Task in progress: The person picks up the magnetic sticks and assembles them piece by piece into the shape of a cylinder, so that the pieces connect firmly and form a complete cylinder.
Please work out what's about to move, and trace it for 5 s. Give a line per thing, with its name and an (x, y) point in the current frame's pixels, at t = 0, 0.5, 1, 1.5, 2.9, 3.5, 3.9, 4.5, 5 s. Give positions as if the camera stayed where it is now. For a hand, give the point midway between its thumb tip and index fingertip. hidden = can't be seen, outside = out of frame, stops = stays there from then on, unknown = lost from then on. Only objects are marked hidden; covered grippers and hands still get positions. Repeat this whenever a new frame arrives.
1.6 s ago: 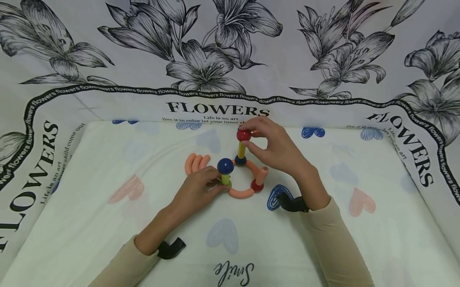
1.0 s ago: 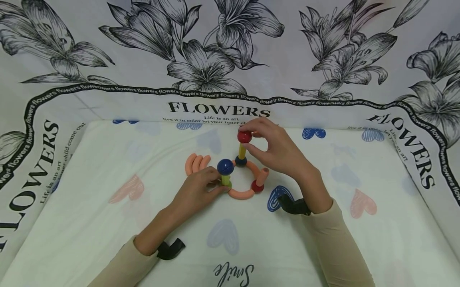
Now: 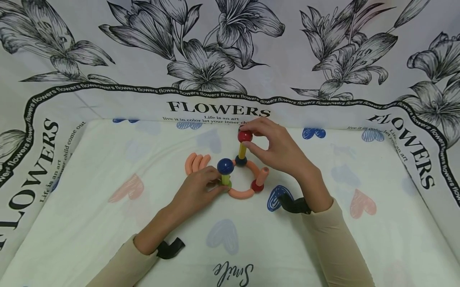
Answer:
left hand: (223, 188) (222, 188) (223, 187) (222, 188) (223, 188) (222, 188) (221, 189) (202, 182) (186, 156)
right hand: (237, 139) (237, 139) (238, 135) (250, 122) (245, 142) (256, 175) (254, 186) stops

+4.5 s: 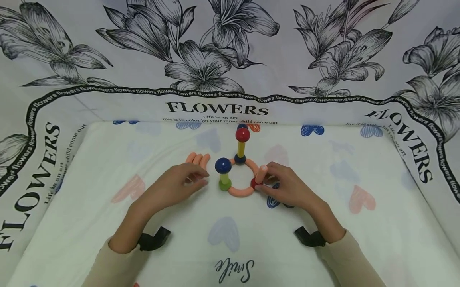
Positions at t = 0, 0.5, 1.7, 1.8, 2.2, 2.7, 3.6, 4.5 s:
curved peach magnetic stick: (190, 159) (190, 159) (189, 161) (189, 161) (188, 160) (181, 151) (217, 144) (223, 143)
left hand: (201, 181) (186, 156) (184, 160) (183, 160) (183, 159) (181, 146) (217, 139) (221, 140)

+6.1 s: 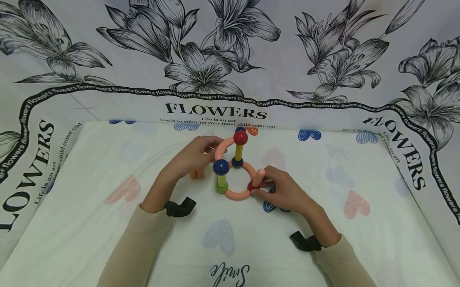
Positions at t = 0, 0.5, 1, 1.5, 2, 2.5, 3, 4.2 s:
red magnetic ball: (240, 138) (240, 138) (237, 138) (227, 142) (218, 146) stops
curved peach magnetic stick: (221, 147) (221, 147) (220, 150) (216, 158) (215, 166) stops
left hand: (220, 149) (229, 161) (229, 163) (220, 168) (215, 170) stops
right hand: (249, 191) (248, 191) (249, 189) (249, 182) (246, 173) (249, 171) (249, 139) (233, 135)

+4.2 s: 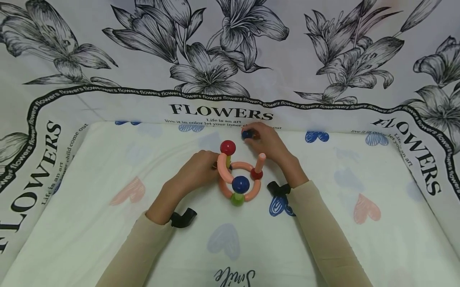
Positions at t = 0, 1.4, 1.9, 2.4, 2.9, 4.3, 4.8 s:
blue magnetic ball: (247, 134) (269, 144) (265, 152) stops
right hand: (239, 136) (264, 147) (258, 157) (262, 151) (270, 179) (230, 201) (234, 198)

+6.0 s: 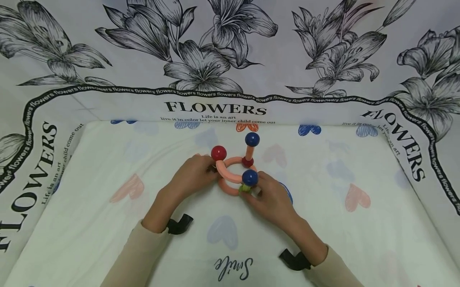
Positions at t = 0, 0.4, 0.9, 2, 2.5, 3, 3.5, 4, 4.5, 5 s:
red magnetic ball: (218, 154) (222, 158) (227, 161) stops
curved peach magnetic stick: (226, 175) (239, 175) (246, 173) stops
blue magnetic ball: (252, 140) (248, 135) (244, 133) stops
left hand: (214, 173) (220, 178) (226, 179) (224, 179) (225, 182) (225, 179) (224, 180) (225, 180) (225, 179) (202, 164)
right hand: (237, 191) (245, 183) (252, 176) stops

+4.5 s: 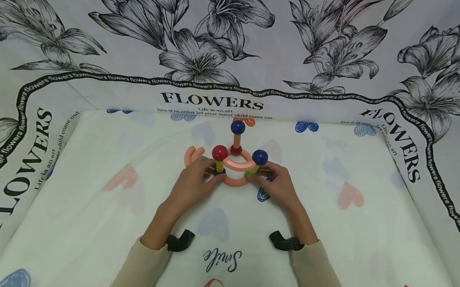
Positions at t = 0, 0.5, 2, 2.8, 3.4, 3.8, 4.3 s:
curved peach magnetic stick: (188, 155) hidden (188, 149) (194, 142) (211, 132) (216, 133) (217, 135)
left hand: (219, 173) (196, 157) (184, 147) (193, 133) (211, 124) (216, 126) (215, 127)

